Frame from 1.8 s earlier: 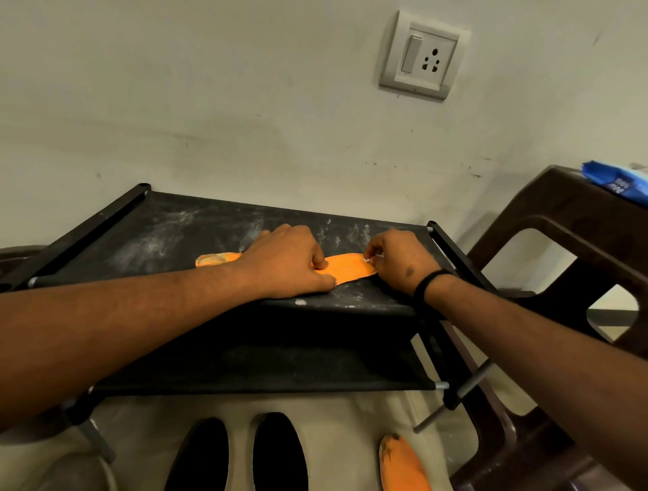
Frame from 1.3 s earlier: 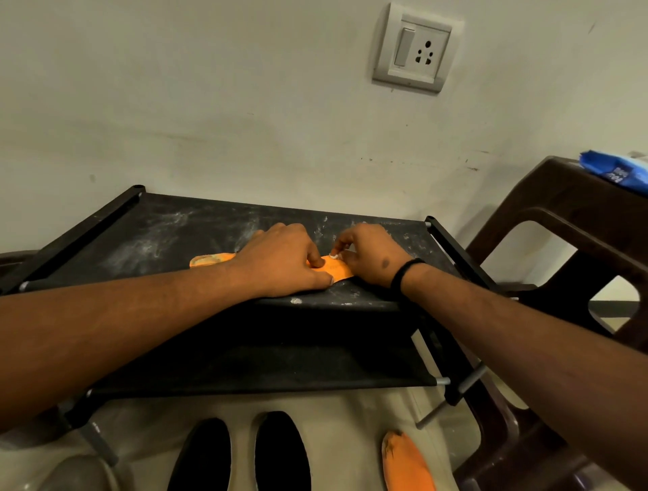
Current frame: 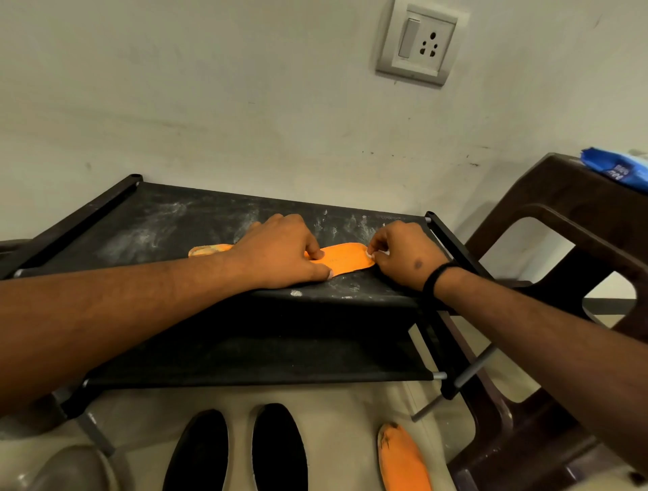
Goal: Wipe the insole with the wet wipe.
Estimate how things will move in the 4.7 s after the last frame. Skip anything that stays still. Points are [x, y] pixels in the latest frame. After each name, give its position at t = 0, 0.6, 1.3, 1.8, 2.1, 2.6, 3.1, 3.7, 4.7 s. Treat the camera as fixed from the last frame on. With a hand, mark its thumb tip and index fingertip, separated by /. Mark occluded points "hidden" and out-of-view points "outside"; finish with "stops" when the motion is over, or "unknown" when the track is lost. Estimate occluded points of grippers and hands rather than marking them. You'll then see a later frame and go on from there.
orange insole: [324, 259] [321, 260] [320, 259] [315, 257] [315, 258] [314, 258] [323, 259] [299, 263] [302, 262]
white wet wipe: [371, 254] [347, 259] [348, 251] [339, 249] [333, 248] [334, 270] [349, 261] [346, 258] [336, 250]
left hand: [333, 269]/[326, 255] [331, 269]/[322, 257] [333, 270]/[322, 253] [332, 272]/[312, 252] [332, 271]/[312, 251] [333, 272]/[322, 253] [333, 270]/[322, 256] [309, 276]/[300, 253] [310, 273]/[303, 254]
right hand: [377, 253]/[366, 256] [352, 255]/[339, 259] [355, 248]/[344, 249] [340, 249]/[329, 253] [344, 246]/[333, 248] [344, 260]/[330, 263] [355, 257]/[342, 260] [351, 255]/[340, 259] [338, 248]/[329, 252]

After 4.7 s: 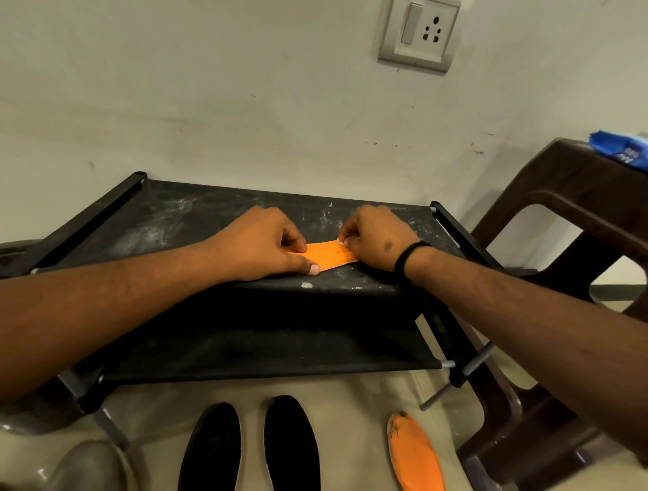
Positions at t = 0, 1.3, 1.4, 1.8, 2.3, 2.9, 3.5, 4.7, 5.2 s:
orange insole: [309, 255] [284, 270] [284, 270] [293, 251] [294, 227] [309, 205] [321, 263] [308, 235] [300, 238]
white wet wipe: [342, 242] hidden hidden [378, 271] [398, 262] [397, 255] [357, 259] [324, 252] [355, 276]
left hand: [318, 266]/[310, 246] [314, 269]/[295, 227] [313, 269]/[295, 228] [316, 269]/[300, 218] [319, 190]/[310, 200] [295, 202]/[287, 212] [289, 256]/[313, 211] [258, 255]/[274, 244] [257, 264]/[260, 247]
right hand: [344, 240]/[335, 244] [296, 243]/[289, 247] [295, 241]/[287, 245] [312, 242]/[306, 245] [359, 211]/[355, 208] [358, 188]/[348, 190] [351, 252]/[337, 256] [337, 246]/[325, 247] [327, 239]/[322, 235]

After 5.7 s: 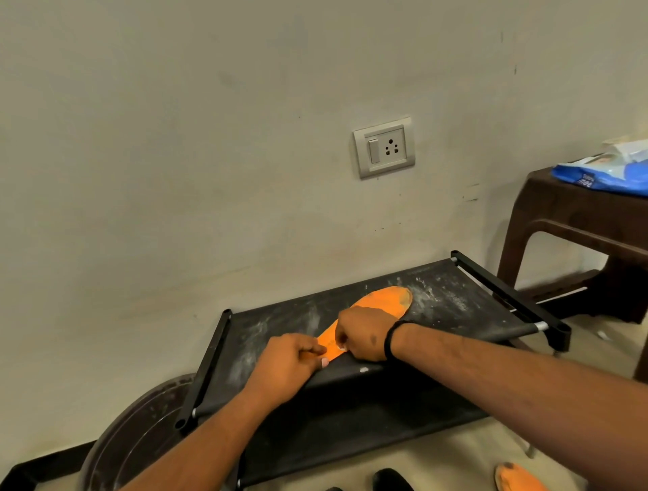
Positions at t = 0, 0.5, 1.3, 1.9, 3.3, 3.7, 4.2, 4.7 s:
orange insole: [364, 306] [356, 322] [346, 330] [340, 334] [349, 328] [349, 330] [335, 343] [344, 333]
white wet wipe: [387, 338] [374, 330] [355, 327] [343, 325] [351, 313] [347, 313] [334, 334] [350, 322]
right hand: [349, 340]/[343, 343] [376, 321]/[375, 322] [352, 319]/[349, 319] [347, 322]/[341, 322] [358, 310]/[350, 310] [349, 310]/[347, 308] [339, 329]/[335, 328] [355, 316]/[348, 315]

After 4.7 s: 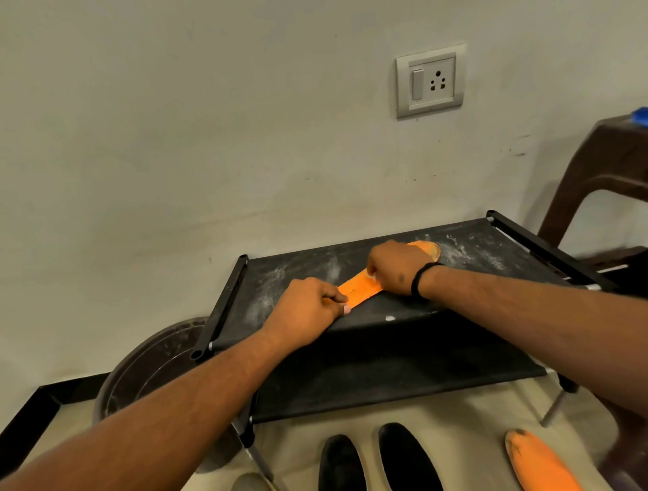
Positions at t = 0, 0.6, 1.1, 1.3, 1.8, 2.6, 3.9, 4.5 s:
orange insole: [367, 283] [367, 281] [376, 277] [377, 276] [377, 275] [404, 259] [376, 277] [377, 275]
white wet wipe: [372, 275] [371, 287] [393, 278] [404, 283] [399, 277] [425, 276] [390, 271] [393, 282]
right hand: [378, 269]/[370, 268] [380, 278]/[372, 280] [394, 275]/[390, 277] [404, 271]/[401, 271] [407, 270]/[402, 276] [362, 284]/[359, 283] [395, 269]/[387, 271] [409, 270]/[407, 277]

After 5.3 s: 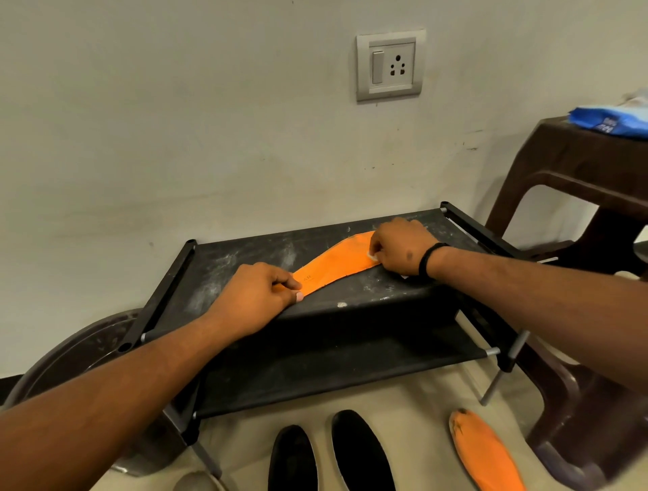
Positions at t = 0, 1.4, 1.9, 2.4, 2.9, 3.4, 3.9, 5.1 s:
orange insole: [339, 260] [336, 260] [340, 258] [345, 259] [346, 258] [342, 260] [328, 272] [335, 262]
white wet wipe: [375, 257] [366, 238] [365, 234] [348, 238] [406, 257] [345, 242] hidden [364, 259]
left hand: [299, 294]/[301, 286] [298, 294]/[301, 287] [311, 283]/[291, 292] [325, 278]/[325, 271] [327, 279]/[326, 270] [326, 278]/[325, 270] [331, 280]/[326, 276] [333, 283]/[320, 271]
right hand: [383, 246]/[380, 250] [368, 234]/[365, 233] [373, 230]/[372, 227] [355, 231]/[354, 228] [385, 229]/[382, 223] [348, 238]/[344, 237] [332, 267]/[325, 270] [373, 256]/[368, 258]

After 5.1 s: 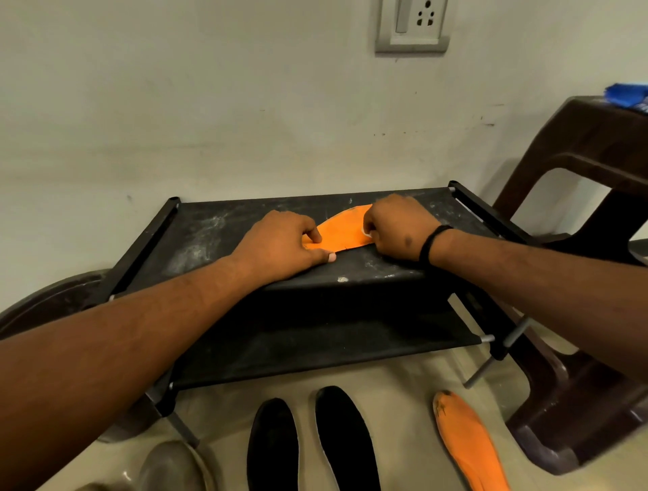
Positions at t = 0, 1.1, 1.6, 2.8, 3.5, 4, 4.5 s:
white wet wipe: [367, 232] [342, 250] [325, 224] [344, 239] [360, 246] [366, 214] [350, 230]
right hand: [377, 229]/[370, 231] [358, 238]/[347, 241] [334, 219]/[328, 221] [351, 233]/[344, 234] [363, 241]/[360, 243] [370, 209]/[364, 210] [360, 222]/[354, 224]

